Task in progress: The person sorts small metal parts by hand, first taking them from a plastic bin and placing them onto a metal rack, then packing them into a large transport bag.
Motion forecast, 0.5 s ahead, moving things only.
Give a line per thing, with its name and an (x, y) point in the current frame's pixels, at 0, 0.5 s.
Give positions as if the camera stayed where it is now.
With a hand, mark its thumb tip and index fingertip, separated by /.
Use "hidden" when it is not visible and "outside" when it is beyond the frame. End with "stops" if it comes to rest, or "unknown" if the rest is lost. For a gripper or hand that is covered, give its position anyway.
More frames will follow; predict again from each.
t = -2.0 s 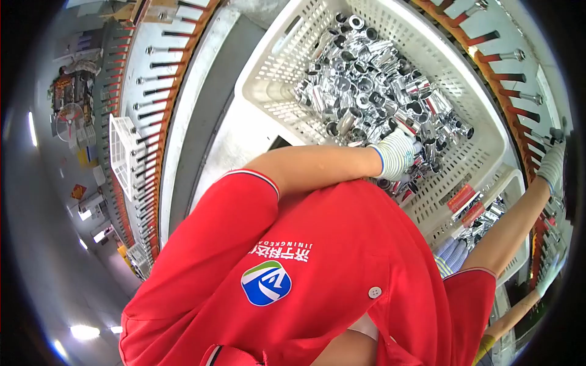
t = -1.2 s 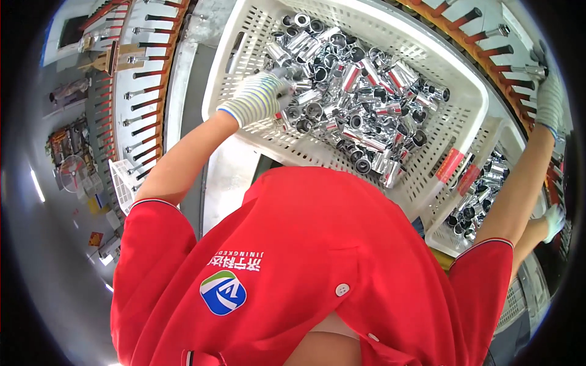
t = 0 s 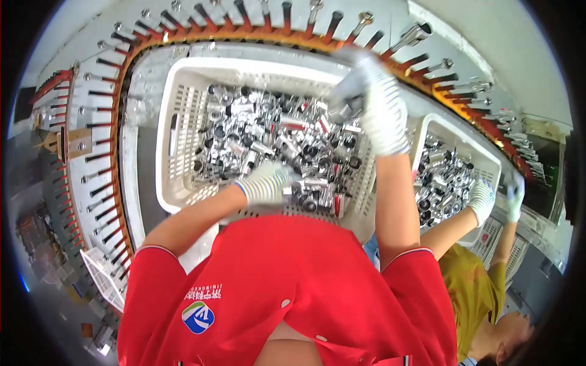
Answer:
chrome socket: (417, 34) (358, 63)
left hand: (285, 196)/(298, 176) (255, 181)/(254, 171)
right hand: (355, 58)/(339, 61) outside

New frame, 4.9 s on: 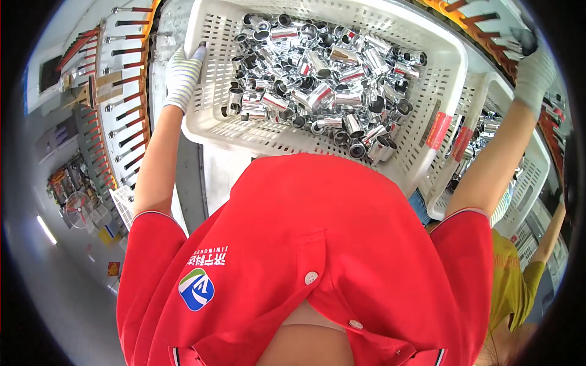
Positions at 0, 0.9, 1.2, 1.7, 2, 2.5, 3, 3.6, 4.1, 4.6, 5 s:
left hand: (205, 50)/(196, 51) (381, 134)/(383, 124) (353, 93)/(350, 80) (250, 85)/(265, 66) (299, 107)/(317, 90) outside outside outside unknown

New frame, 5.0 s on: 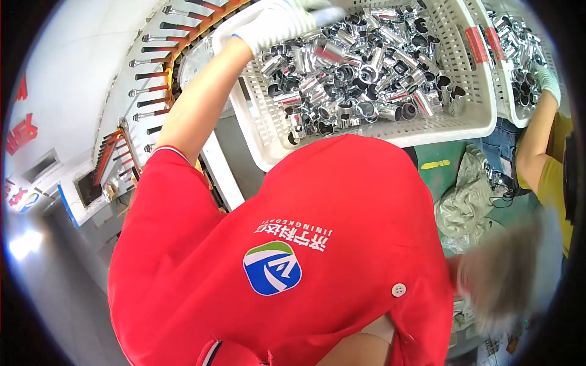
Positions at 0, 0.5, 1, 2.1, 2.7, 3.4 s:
left hand: (343, 15)/(337, 13) outside outside outside unknown

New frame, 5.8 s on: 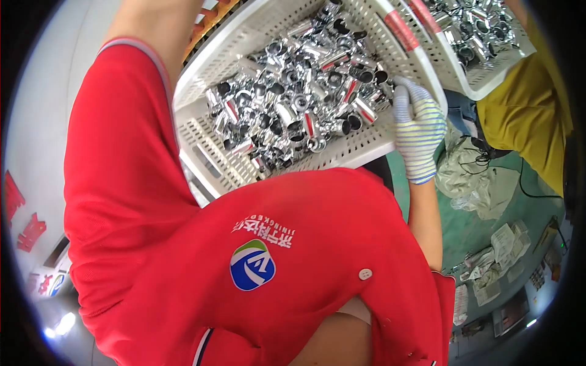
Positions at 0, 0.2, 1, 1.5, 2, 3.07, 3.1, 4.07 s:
right hand: (403, 89)/(404, 82) (407, 91)/(409, 83) (409, 85)/(412, 76) (410, 92)/(411, 86) (400, 100)/(400, 94) (383, 94)/(387, 85) (382, 94)/(385, 85) (370, 84)/(379, 52)

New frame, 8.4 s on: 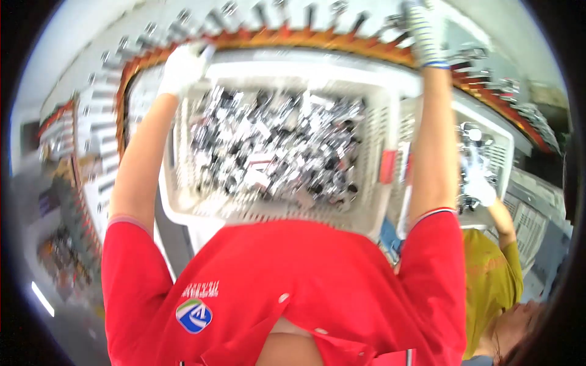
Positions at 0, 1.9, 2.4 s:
left hand: (214, 48)/(207, 47) (220, 53)/(217, 57) (225, 59)/(226, 61)
right hand: outside (337, 23)/(339, 34) (465, 27)/(460, 29)

